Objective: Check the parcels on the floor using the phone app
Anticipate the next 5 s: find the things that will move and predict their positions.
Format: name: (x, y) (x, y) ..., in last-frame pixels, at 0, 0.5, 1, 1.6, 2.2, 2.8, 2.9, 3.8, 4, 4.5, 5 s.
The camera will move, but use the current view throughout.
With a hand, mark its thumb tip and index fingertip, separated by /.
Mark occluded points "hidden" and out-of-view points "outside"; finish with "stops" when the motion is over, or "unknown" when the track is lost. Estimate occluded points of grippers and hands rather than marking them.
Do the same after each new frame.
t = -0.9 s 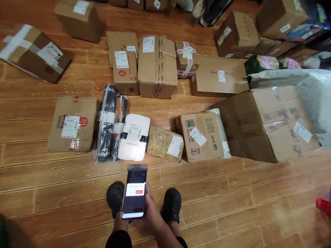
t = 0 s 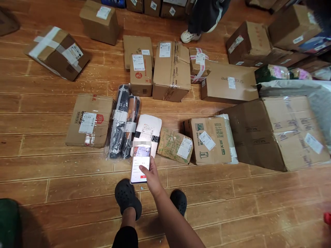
smartphone: (141, 163) (142, 157) (141, 154) (142, 155) (140, 164) (136, 170) (134, 171) (142, 172) (158, 154) (150, 154) (143, 156)
long black and orange plastic-wrapped parcel: (131, 126) (131, 126) (131, 126) (131, 126) (131, 126) (131, 126) (131, 126) (131, 126) (131, 126) (130, 133) (124, 137)
left hand: (136, 193)/(138, 188) (136, 196)/(130, 184) (137, 194)/(130, 183) (134, 192)/(131, 183) (132, 188)/(131, 180) (140, 193)/(138, 175) (141, 193)/(137, 174) unknown
right hand: (139, 166)/(142, 157) (154, 153)/(146, 149) (154, 151)/(145, 146) (155, 152)/(145, 147) (140, 180)/(145, 154) (133, 189)/(144, 156) (130, 192)/(142, 157) (147, 194)/(143, 155) (167, 163)/(158, 143) (160, 156)/(148, 150) (147, 151)/(141, 149)

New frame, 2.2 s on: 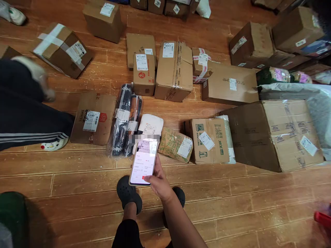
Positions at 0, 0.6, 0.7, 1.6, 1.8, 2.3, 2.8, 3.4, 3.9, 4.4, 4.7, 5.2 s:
smartphone: (144, 162) (140, 168) (138, 169) (145, 169) (160, 153) (152, 153) (145, 154) (137, 151) stops
long black and orange plastic-wrapped parcel: (133, 125) (133, 125) (133, 125) (133, 125) (133, 125) (132, 132) (127, 136) (126, 135) (125, 136) stops
left hand: (134, 184)/(133, 176) (142, 189)/(140, 172) (143, 189)/(138, 171) unknown
right hand: (144, 177)/(148, 153) (138, 185)/(147, 154) (135, 188)/(145, 155) (151, 190)/(146, 154) (169, 162)/(160, 143) (162, 155)/(150, 149) (149, 150)/(143, 147) (140, 156)/(135, 144) (140, 163)/(134, 148) (141, 162)/(134, 146) (141, 162)/(134, 146) (144, 161)/(135, 146)

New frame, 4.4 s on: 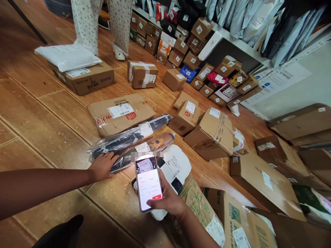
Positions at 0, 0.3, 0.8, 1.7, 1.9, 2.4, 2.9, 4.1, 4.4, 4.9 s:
smartphone: (149, 183) (149, 184) (149, 187) (155, 170) (155, 157) (153, 146) (152, 146) (155, 144) stops
long black and orange plastic-wrapped parcel: (142, 150) (142, 150) (141, 150) (133, 155) stops
right hand: (148, 207)/(148, 170) (148, 207)/(149, 170) (153, 208)/(149, 173) (160, 172)/(155, 158) (159, 157)/(155, 148) (161, 140)/(153, 138) (160, 140)/(153, 137) (155, 148)/(157, 136) (156, 147)/(159, 137) (156, 152)/(159, 137)

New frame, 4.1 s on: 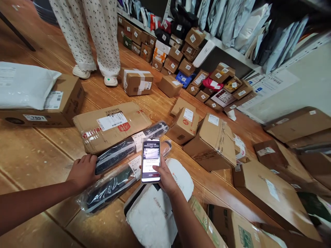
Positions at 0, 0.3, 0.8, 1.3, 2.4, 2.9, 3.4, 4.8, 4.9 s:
smartphone: (151, 161) (152, 161) (152, 161) (154, 161) (154, 159) (154, 159) (154, 159) (163, 156) (163, 156)
right hand: (152, 166)/(153, 151) (153, 165)/(156, 151) (152, 171)/(156, 151) (153, 169)/(156, 153) (155, 175)/(157, 150) (156, 176)/(157, 150) (155, 176)/(157, 151) (173, 155)/(164, 149) (173, 155)/(164, 150)

